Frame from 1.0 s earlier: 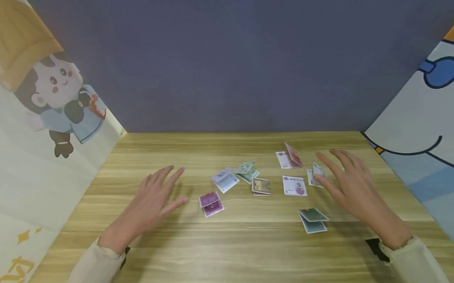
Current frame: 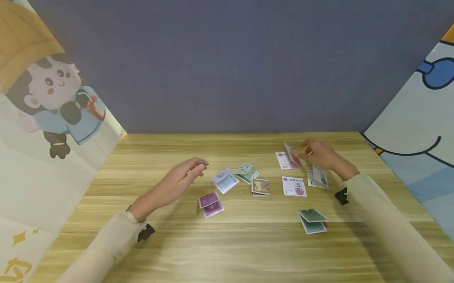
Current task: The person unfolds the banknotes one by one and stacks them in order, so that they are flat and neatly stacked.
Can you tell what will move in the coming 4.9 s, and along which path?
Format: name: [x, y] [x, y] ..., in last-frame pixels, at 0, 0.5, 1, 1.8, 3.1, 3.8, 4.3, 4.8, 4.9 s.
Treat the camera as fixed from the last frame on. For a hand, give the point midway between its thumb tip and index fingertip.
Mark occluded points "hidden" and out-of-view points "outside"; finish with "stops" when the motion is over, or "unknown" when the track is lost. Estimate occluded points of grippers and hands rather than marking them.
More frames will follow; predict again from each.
pink 100 banknote: [288, 158] [287, 159] [287, 162] [270, 154] [254, 166] [257, 195] [257, 204] [254, 207] [253, 208]
left hand: [207, 166] [218, 156] [227, 154] [237, 151] [243, 163] [246, 190] [243, 202] [243, 205] [243, 206]
right hand: [302, 150] [292, 158] [292, 160] [275, 146] [267, 154] [257, 182] [259, 194] [256, 197] [256, 197]

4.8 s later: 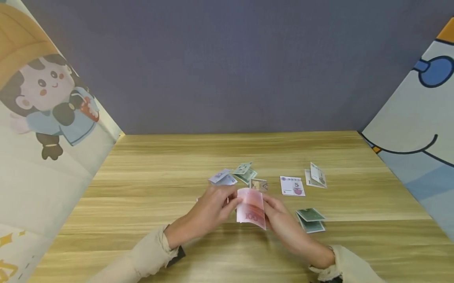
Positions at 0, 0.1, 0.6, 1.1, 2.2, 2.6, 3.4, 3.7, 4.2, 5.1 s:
pink 100 banknote: [251, 208] [251, 208] [246, 213] [246, 218] [255, 231] stops
left hand: [241, 206] [240, 207] [234, 208] [224, 217] [227, 229] [226, 232] [226, 232] [228, 219] [213, 170] [217, 181]
right hand: [254, 197] [253, 197] [254, 208] [263, 218] [284, 230] [281, 232] [282, 232] [279, 221] [268, 199] [259, 183]

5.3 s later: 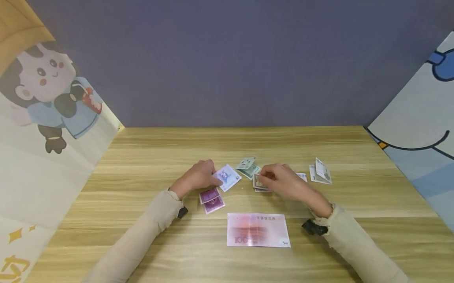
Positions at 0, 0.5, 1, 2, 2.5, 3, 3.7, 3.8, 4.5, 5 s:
blue 10 banknote: [227, 178] [226, 177] [232, 171] [254, 173] [261, 176] [250, 189] [251, 203] [252, 203] [256, 205] [258, 207]
left hand: [219, 184] [217, 187] [224, 183] [250, 185] [245, 168] [250, 179] [250, 187] [247, 189] [238, 191] [235, 196]
right hand: [261, 182] [260, 185] [257, 173] [267, 173] [272, 176] [260, 187] [261, 194] [262, 195] [279, 201] [284, 205]

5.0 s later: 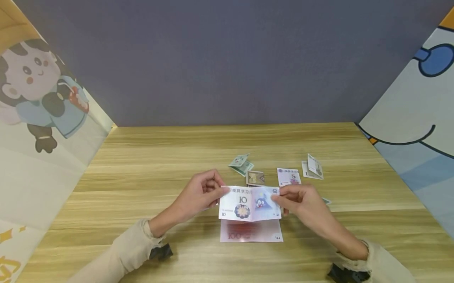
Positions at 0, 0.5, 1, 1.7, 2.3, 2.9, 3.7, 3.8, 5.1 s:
blue 10 banknote: [250, 203] [252, 210] [253, 222] [255, 216] [255, 217] [253, 222] stops
light purple 5 banknote: [289, 177] [289, 177] [289, 177] [289, 177] [289, 177] [289, 177] [290, 181] [289, 185] [272, 188]
left hand: [227, 192] [229, 203] [231, 218] [233, 216] [233, 216] [234, 217] [234, 218] [234, 218] [245, 203]
right hand: [276, 201] [277, 211] [278, 223] [280, 217] [279, 217] [283, 193] [292, 177] [294, 179] [275, 180]

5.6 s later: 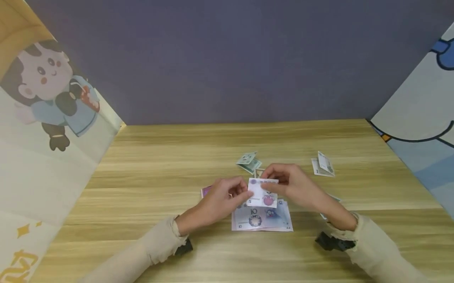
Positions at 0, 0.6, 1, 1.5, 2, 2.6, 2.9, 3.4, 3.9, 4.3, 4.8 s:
light purple 5 banknote: [262, 193] [264, 193] [264, 204] [258, 205] [261, 205] [261, 206] [262, 204] [264, 201] [264, 200] [261, 202] [261, 211]
left hand: [252, 197] [251, 199] [255, 205] [252, 204] [251, 204] [246, 205] [244, 205] [242, 204] [239, 205] [237, 208] [238, 216]
right hand: [265, 186] [274, 181] [260, 191] [263, 196] [270, 197] [278, 198] [281, 198] [285, 197] [289, 200] [287, 204] [284, 212]

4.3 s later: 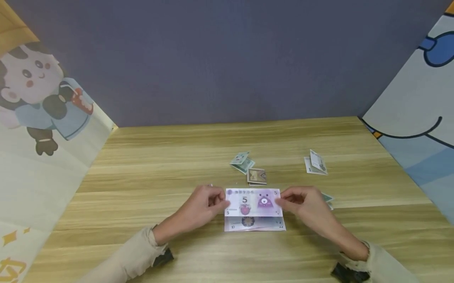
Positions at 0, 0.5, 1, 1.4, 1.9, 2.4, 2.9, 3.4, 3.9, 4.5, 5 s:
light purple 5 banknote: [253, 202] [254, 211] stops
light green banknote: [243, 163] [243, 163] [243, 163] [243, 163] [243, 163] [243, 163] [243, 163] [243, 163] [239, 164] [233, 160] [230, 148]
left hand: [228, 209] [230, 217] [229, 222] [227, 222] [227, 222] [230, 221] [224, 185] [221, 164] [230, 167] [231, 164] [224, 156]
right hand: [279, 204] [276, 212] [278, 215] [282, 217] [278, 213] [277, 188] [265, 156] [249, 145] [248, 158] [241, 155] [243, 144]

